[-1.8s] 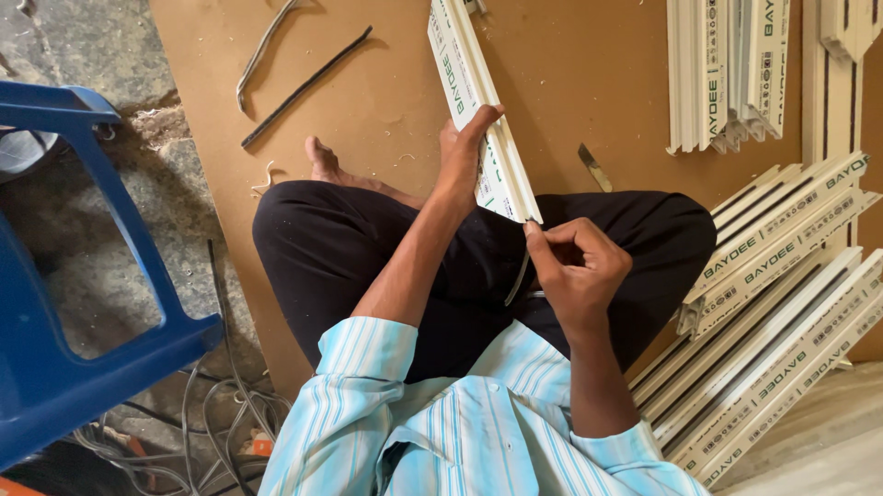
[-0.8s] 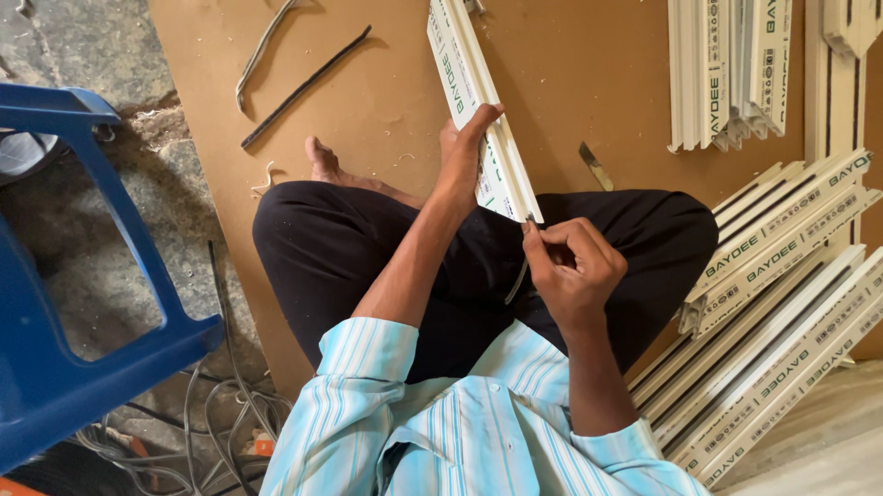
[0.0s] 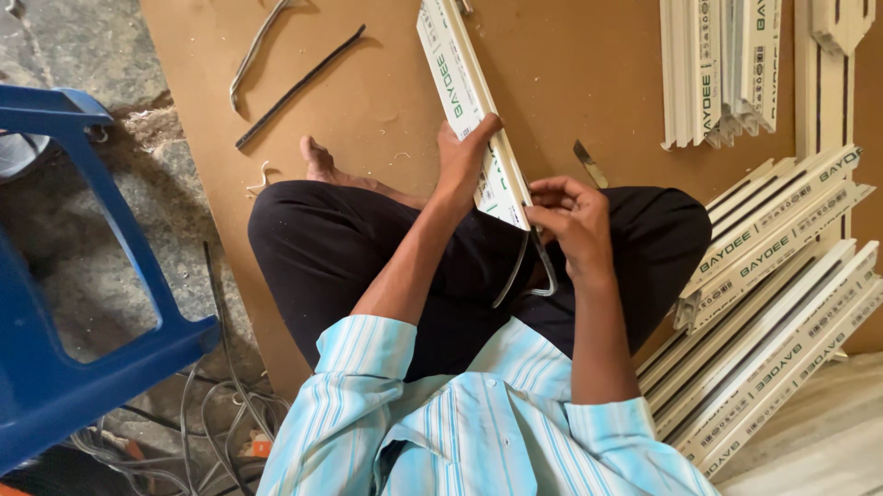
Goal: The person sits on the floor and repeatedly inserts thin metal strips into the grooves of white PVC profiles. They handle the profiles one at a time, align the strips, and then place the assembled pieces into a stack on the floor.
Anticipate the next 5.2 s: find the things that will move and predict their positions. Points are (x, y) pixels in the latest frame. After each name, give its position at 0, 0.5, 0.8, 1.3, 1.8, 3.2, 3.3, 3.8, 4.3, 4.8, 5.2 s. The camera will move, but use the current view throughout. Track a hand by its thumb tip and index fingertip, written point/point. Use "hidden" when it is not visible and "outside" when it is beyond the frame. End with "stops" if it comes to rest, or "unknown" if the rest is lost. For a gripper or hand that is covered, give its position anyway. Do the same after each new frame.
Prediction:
white PVC profile: (472, 110) (493, 115) (490, 113) (494, 114) (493, 115) (485, 105) (487, 101) (468, 96) (464, 103) stops
thin dark flexible strip: (544, 276) (517, 251) (520, 256) (532, 206) (531, 207) (542, 239) (554, 246) (548, 341) (511, 316) stops
left hand: (495, 121)/(492, 119) (498, 115)/(509, 119) (495, 107)/(504, 121) (500, 112)/(507, 130) (496, 117)/(509, 124) (478, 112)/(502, 125) (478, 112)/(489, 112) (466, 121)/(486, 108) (477, 126)/(492, 112) (472, 125)/(487, 97) (473, 126)/(486, 98)
right hand: (531, 209)/(534, 190) (503, 97)/(507, 90) (515, 177)/(515, 159) (509, 120)/(514, 124) (503, 97)/(509, 105) (525, 168)/(517, 160) (532, 179)/(523, 174) (506, 257)/(489, 261) (494, 250)/(485, 252) (487, 240)/(480, 250) (483, 238)/(479, 250)

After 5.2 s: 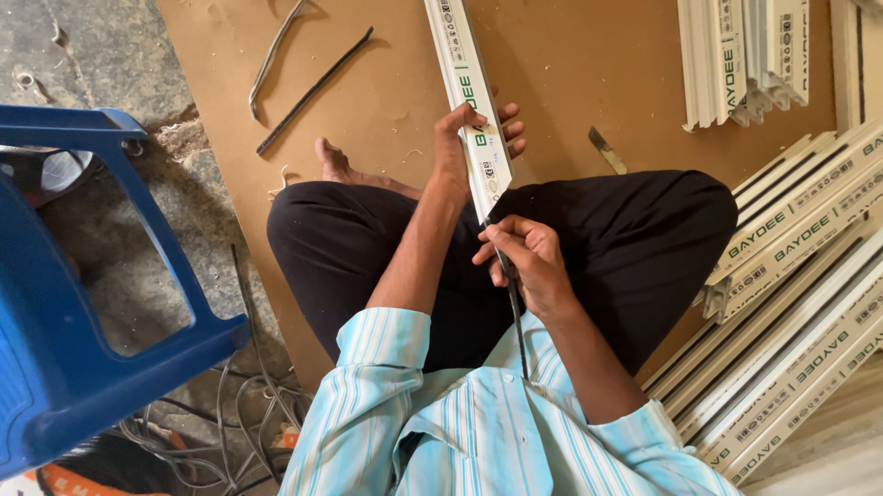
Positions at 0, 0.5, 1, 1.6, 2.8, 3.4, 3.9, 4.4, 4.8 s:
white PVC profile: (468, 96) (468, 97) (469, 98) (468, 98) (469, 94) (482, 98) (502, 93) (496, 124) (512, 134)
thin dark flexible strip: (516, 306) (518, 305) (518, 305) (517, 305) (492, 290) (502, 285) (518, 281) (506, 245) (495, 156)
left hand: (478, 118)/(492, 89) (477, 117)/(493, 89) (477, 118)/(497, 89) (478, 120)/(497, 91) (477, 117)/(499, 89) (498, 124)/(513, 127) (528, 210)/(524, 173) (474, 121)/(476, 124) (489, 121)/(489, 117)
right hand: (492, 229)/(488, 241) (491, 228)/(488, 240) (489, 227)/(486, 239) (490, 228)/(488, 241) (486, 211)/(513, 198) (543, 164)/(512, 155) (536, 157)/(523, 142) (526, 181)/(515, 165) (546, 189)/(532, 177)

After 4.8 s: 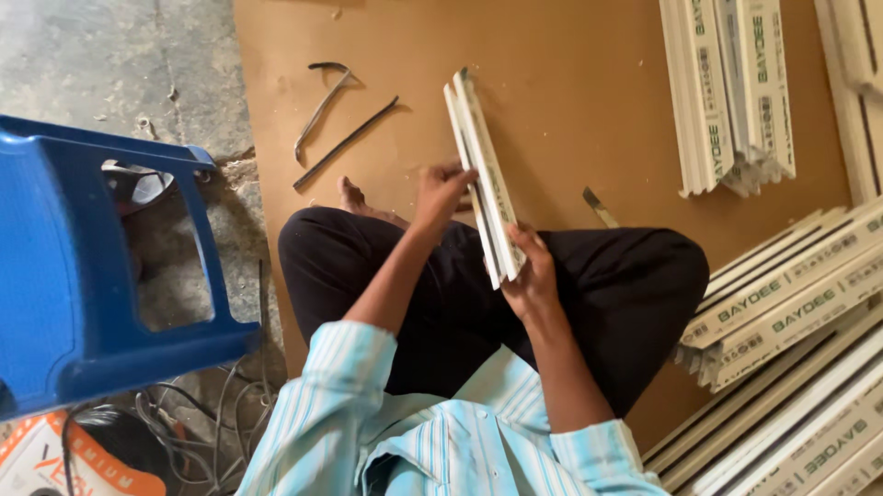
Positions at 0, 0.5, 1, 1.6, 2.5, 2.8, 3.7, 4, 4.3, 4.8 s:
white PVC profile: (484, 179) (481, 179) (483, 183) (482, 183) (488, 177) (477, 176) (484, 180) (482, 190) (483, 197) (485, 154)
thin dark flexible strip: (477, 200) (470, 188) (469, 184) (468, 184) (480, 177) (471, 175) hidden hidden hidden hidden
left hand: (471, 169)/(475, 167) (471, 189)/(477, 187) (471, 181)/(478, 176) (474, 187)/(481, 175) (485, 182)/(510, 182) (476, 186)/(491, 194) (485, 191)/(476, 172) (462, 172)/(491, 173) (480, 183)/(487, 189) (514, 205)/(488, 172)
right hand: (511, 227)/(503, 217) (501, 229)/(493, 215) (506, 231)/(497, 217) (504, 232)/(496, 217) (514, 234)/(501, 225) (502, 240)/(492, 236) (499, 259)/(477, 247) (504, 263)/(466, 251) (488, 267)/(461, 263) (469, 277)/(530, 220)

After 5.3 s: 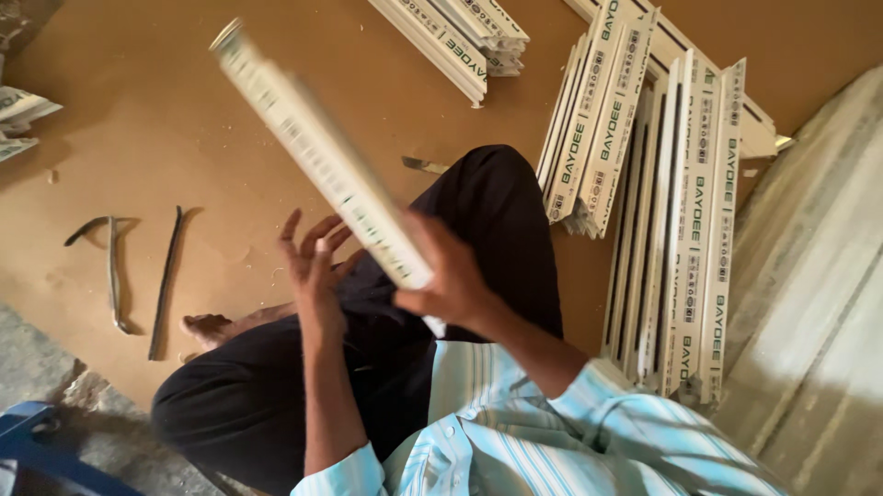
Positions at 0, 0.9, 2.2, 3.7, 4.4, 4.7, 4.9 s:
white PVC profile: (328, 168) (613, 91) (610, 84) (583, 147) stops
left hand: (322, 241)/(298, 215) (280, 251)/(247, 226) (275, 249)/(245, 221) (260, 253)/(231, 226) (145, 311)/(96, 301) (131, 296)/(96, 284) (138, 296)/(71, 282)
right hand: (398, 293)/(406, 201) (577, 184)/(617, 155) (564, 181)/(612, 160) (602, 151)/(651, 116) (362, 204)/(357, 174) (346, 248)/(332, 230) (343, 240)/(331, 223)

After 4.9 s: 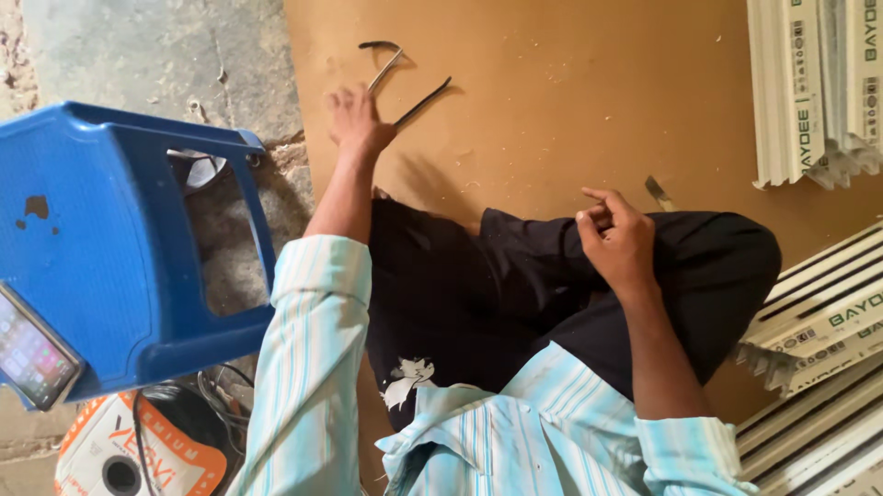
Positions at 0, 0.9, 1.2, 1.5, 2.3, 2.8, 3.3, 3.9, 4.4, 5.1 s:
straight dark strip: (408, 113) (427, 148) (505, 176) (535, 225) (571, 217) (555, 232) (533, 228) stops
bent silvery strip: (384, 69) (433, 102) (537, 144) (569, 187) (673, 150) (670, 154) (556, 165) (542, 150) (582, 192) (674, 200)
left hand: (384, 123)/(359, 79) (434, 128)/(437, 122) (520, 139)/(525, 137) (558, 191)/(558, 191) (562, 221)/(568, 215) (568, 218)/(557, 197) (548, 144)/(561, 149) (546, 147)/(550, 162) (595, 197)/(593, 207) (796, 154)/(804, 91)
right hand: (583, 211)/(588, 190) (581, 205)/(584, 184) (556, 213)/(563, 183) (568, 198)/(576, 161) (697, 135)/(673, 131) (675, 151)/(689, 119) (579, 191)/(575, 179) (581, 192)/(571, 166) (625, 183)/(617, 172) (778, 159)/(771, 150)

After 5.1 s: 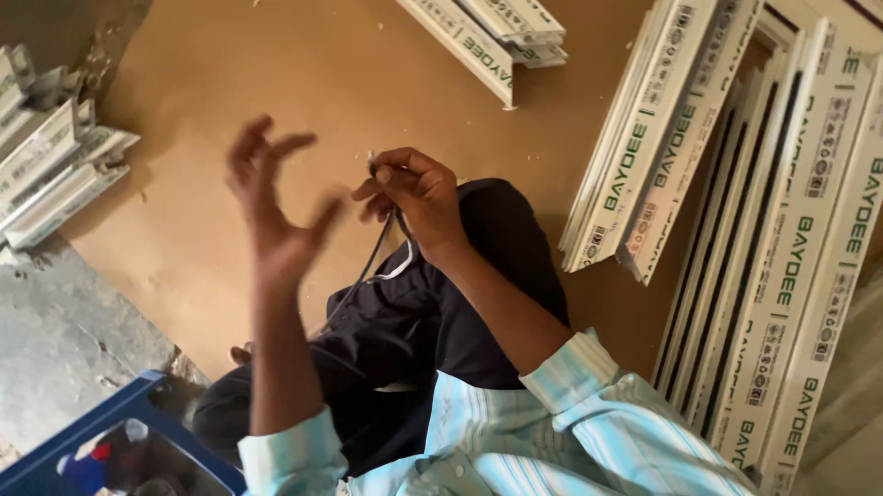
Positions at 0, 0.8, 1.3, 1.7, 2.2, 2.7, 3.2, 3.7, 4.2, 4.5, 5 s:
bent silvery strip: (397, 220) (403, 234) (406, 242) (381, 228) (341, 283) (330, 373) (318, 372) (314, 371) (308, 371) (300, 376) (302, 365)
white PVC profile: (517, 17) (463, 4) outside (252, 177) (283, 242) (312, 229) (313, 230) (309, 230) (304, 230) (303, 230) (311, 226)
right hand: (380, 174)/(371, 169) (367, 183)/(366, 180) (366, 174)/(364, 175) (351, 183)/(351, 188) (309, 273)/(323, 273) (311, 375)/(322, 375) (298, 366)/(312, 369) (294, 360)/(309, 369) (291, 359)/(299, 367) (282, 362)/(288, 369) (281, 352)/(292, 358)

